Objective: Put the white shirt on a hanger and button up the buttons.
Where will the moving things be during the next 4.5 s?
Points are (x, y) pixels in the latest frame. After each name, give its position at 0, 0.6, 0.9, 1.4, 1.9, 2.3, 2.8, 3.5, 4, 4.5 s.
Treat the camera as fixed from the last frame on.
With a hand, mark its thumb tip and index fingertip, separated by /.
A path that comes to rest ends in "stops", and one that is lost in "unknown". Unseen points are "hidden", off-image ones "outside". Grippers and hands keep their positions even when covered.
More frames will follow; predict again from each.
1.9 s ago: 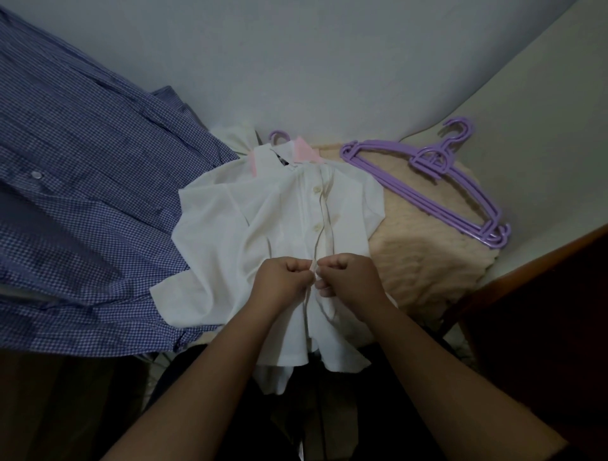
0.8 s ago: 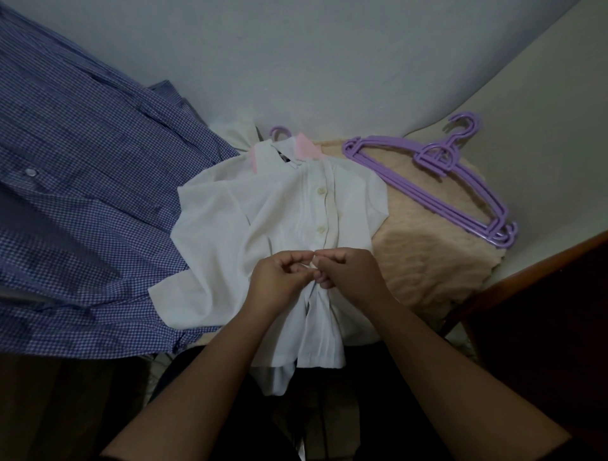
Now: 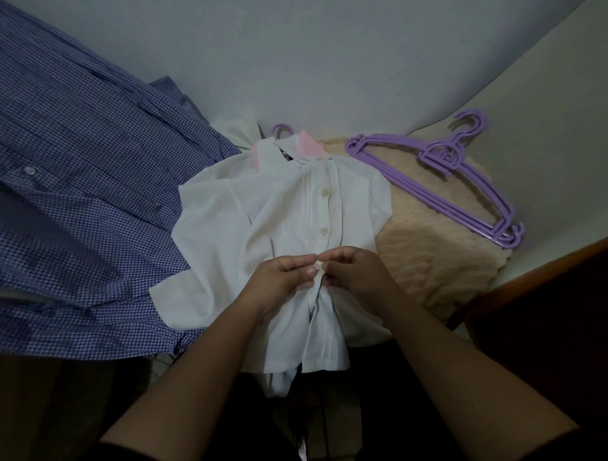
white shirt with pink-trimmed collar: (294, 241) (299, 262) (299, 262) (296, 256) (299, 270) (301, 282) (304, 282) (303, 284) stops
purple plastic hanger: (286, 155) (286, 155) (286, 155) (286, 155) (298, 178) (297, 185) (298, 180) (301, 180) (306, 186) (297, 189)
left hand: (314, 272)/(318, 260) (302, 216)/(298, 206) (292, 164)/(292, 161) (279, 159)/(265, 143) (291, 175)/(270, 142) (284, 189)/(287, 155) (280, 191)/(284, 156) (286, 176)/(285, 156) (273, 173)/(279, 157) (258, 171)/(269, 159)
right hand: (323, 265)/(320, 261) (321, 225)/(321, 211) (322, 179)/(321, 171) (315, 159)/(318, 148) (323, 183)/(327, 162) (323, 193)/(327, 161) (325, 169)/(309, 153) (313, 173)/(323, 179) (349, 179)/(332, 154) (353, 184)/(339, 164)

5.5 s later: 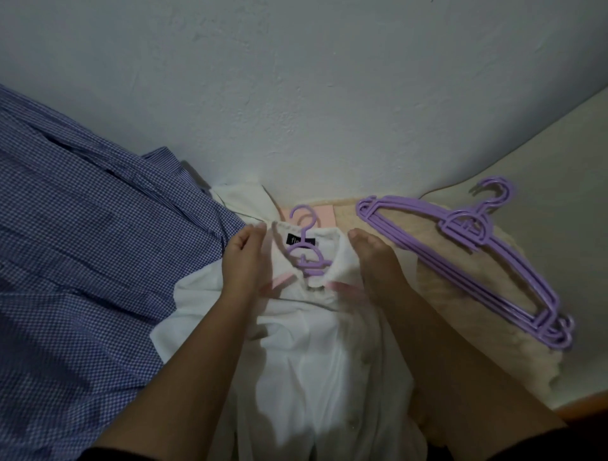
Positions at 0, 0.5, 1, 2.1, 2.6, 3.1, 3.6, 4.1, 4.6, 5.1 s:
white shirt with pink-trimmed collar: (309, 366) (304, 364) (304, 355) (311, 343) stops
left hand: (265, 224)/(269, 229) (282, 258)/(282, 258) (303, 244)/(307, 227) (304, 247)/(307, 244) (300, 250)/(303, 249) (303, 250)/(307, 244) (309, 250)/(314, 244) (307, 249)/(310, 241) (307, 260)/(311, 253) (302, 257)/(302, 268)
right hand: (347, 232)/(342, 235) (351, 268)/(352, 255) (333, 266)/(324, 249) (328, 250)/(330, 250) (326, 252)/(329, 262) (323, 250)/(322, 253) (317, 244)/(311, 247) (316, 247)/(313, 250) (320, 260)/(311, 259) (309, 271)/(314, 259)

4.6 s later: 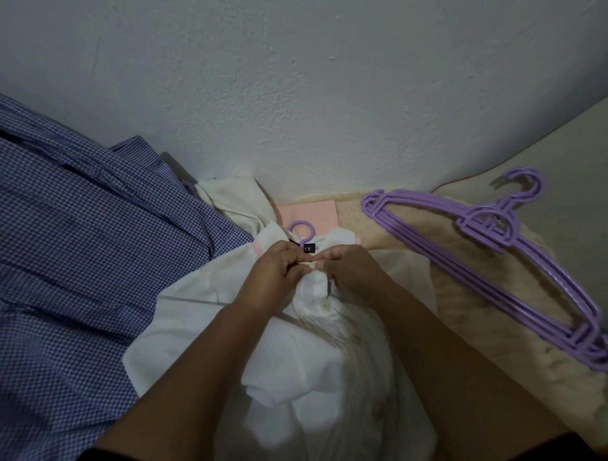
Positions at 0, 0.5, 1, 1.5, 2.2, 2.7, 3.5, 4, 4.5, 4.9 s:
white shirt with pink-trimmed collar: (309, 361) (309, 364) (307, 360) (307, 349) (310, 344) (323, 361) hidden hidden hidden hidden
purple plastic hanger: (304, 259) (304, 259) (304, 259) (303, 254) (307, 253) (335, 190) hidden hidden hidden hidden
left hand: (306, 266)/(311, 258) (300, 262)/(301, 274) (294, 249)/(256, 216) (289, 262)/(257, 221) (293, 264)/(260, 217) (261, 180)/(247, 130) unknown
right hand: (321, 266)/(311, 265) (309, 279)/(314, 265) (326, 238)/(322, 217) (307, 226)/(305, 224) (305, 252)/(301, 216) (341, 144)/(317, 73) unknown

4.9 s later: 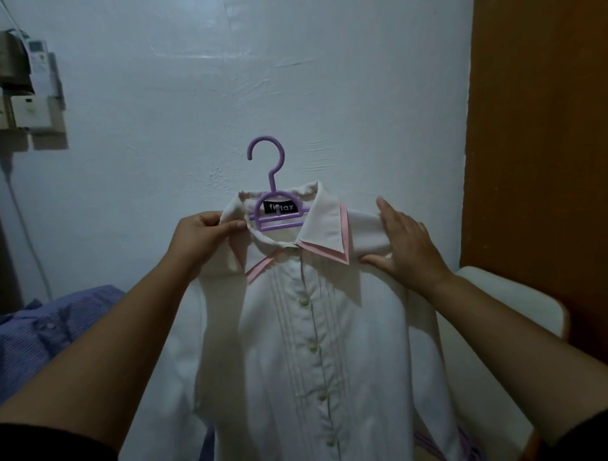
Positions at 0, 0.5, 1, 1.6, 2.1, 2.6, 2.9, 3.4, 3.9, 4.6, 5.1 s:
white shirt with pink-trimmed collar: (312, 361) (300, 354) (297, 362) (297, 356) (299, 353) (258, 360) (257, 369) (263, 374) (220, 356) (79, 385) (96, 399)
purple plastic hanger: (280, 216) (280, 211) (274, 218) (285, 207) (291, 196) (249, 203) (257, 216) (260, 225) (172, 206) outside outside
left hand: (244, 221)/(240, 211) (244, 212)/(239, 199) (239, 222)/(234, 209) (248, 210)/(245, 205) (231, 269)/(222, 193) (183, 279)/(172, 205) (193, 289)/(184, 219) (206, 288)/(192, 231) (125, 281)/(90, 217) outside outside
right hand: (359, 257)/(375, 201) (367, 225)/(362, 217) (354, 238)/(363, 218) (360, 258)/(369, 201) (367, 253)/(375, 193) (338, 244)/(361, 207) (310, 190)/(310, 205) (295, 199)/(297, 203) (238, 277)/(260, 215) (75, 308)/(102, 274) (39, 340)/(66, 307)

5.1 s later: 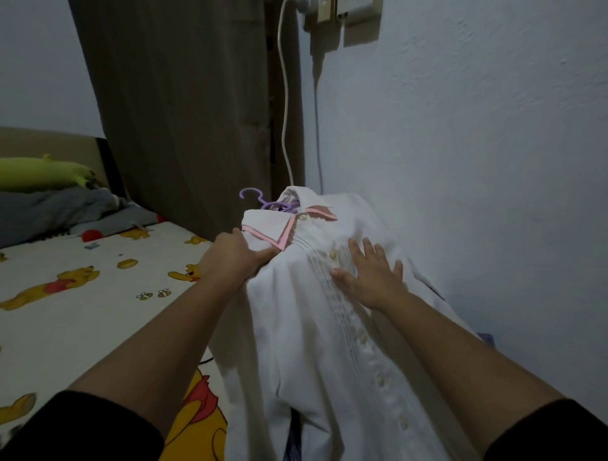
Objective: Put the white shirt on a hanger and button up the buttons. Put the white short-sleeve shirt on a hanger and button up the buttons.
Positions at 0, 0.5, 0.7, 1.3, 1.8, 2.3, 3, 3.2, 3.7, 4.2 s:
white shirt with pink-trimmed collar: (347, 328) (352, 342) (348, 358) stops
left hand: (280, 246)/(243, 240) (306, 259)/(283, 218) (349, 294)/(331, 248) outside/(518, 423) outside outside outside outside outside outside
right hand: (332, 267)/(352, 236) (331, 279)/(351, 245) (357, 310)/(377, 270) outside/(569, 442) outside outside outside outside outside outside

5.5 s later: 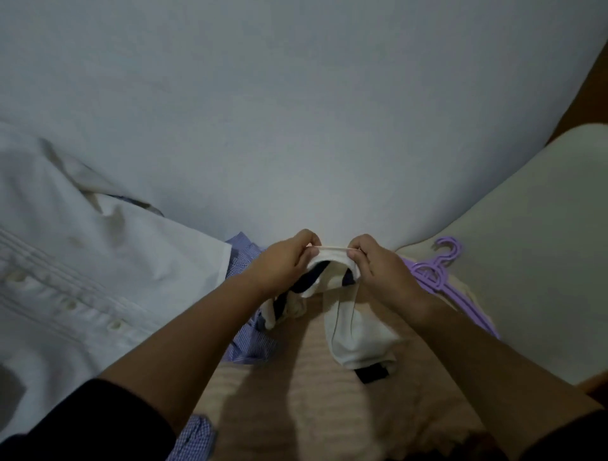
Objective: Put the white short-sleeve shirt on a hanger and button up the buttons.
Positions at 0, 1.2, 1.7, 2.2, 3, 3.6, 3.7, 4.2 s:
white shirt with navy trim: (337, 295) (329, 163) hidden (313, 345) (307, 342) (316, 351) (319, 356) (319, 356)
left hand: (318, 249)/(319, 245) outside unknown
right hand: (349, 248)/(347, 252) outside unknown

